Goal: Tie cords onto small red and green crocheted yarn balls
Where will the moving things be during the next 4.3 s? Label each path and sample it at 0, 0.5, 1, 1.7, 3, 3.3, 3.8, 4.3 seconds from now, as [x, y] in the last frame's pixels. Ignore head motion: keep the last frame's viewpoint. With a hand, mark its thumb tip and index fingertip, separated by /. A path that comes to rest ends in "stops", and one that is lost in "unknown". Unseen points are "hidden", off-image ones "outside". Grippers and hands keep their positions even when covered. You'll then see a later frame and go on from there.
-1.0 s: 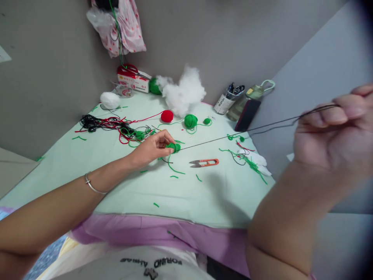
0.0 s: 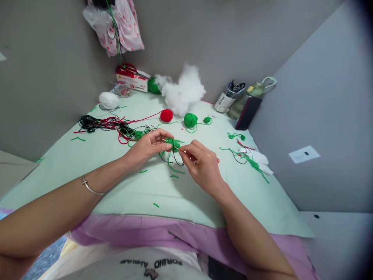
left hand: [173, 146]/[172, 138] [173, 146]/[172, 140] [174, 147]/[174, 141] [173, 146]/[175, 137] [171, 139]/[173, 135] [176, 148]/[176, 141] [176, 153]/[174, 143] [178, 157]/[176, 147]
right hand: [183, 151]/[178, 155] [180, 150]/[179, 154] [177, 148]/[180, 153] [179, 150]/[178, 152] [184, 147]/[180, 147] [180, 148]/[179, 150] [182, 151]/[182, 153] [183, 152]/[184, 154]

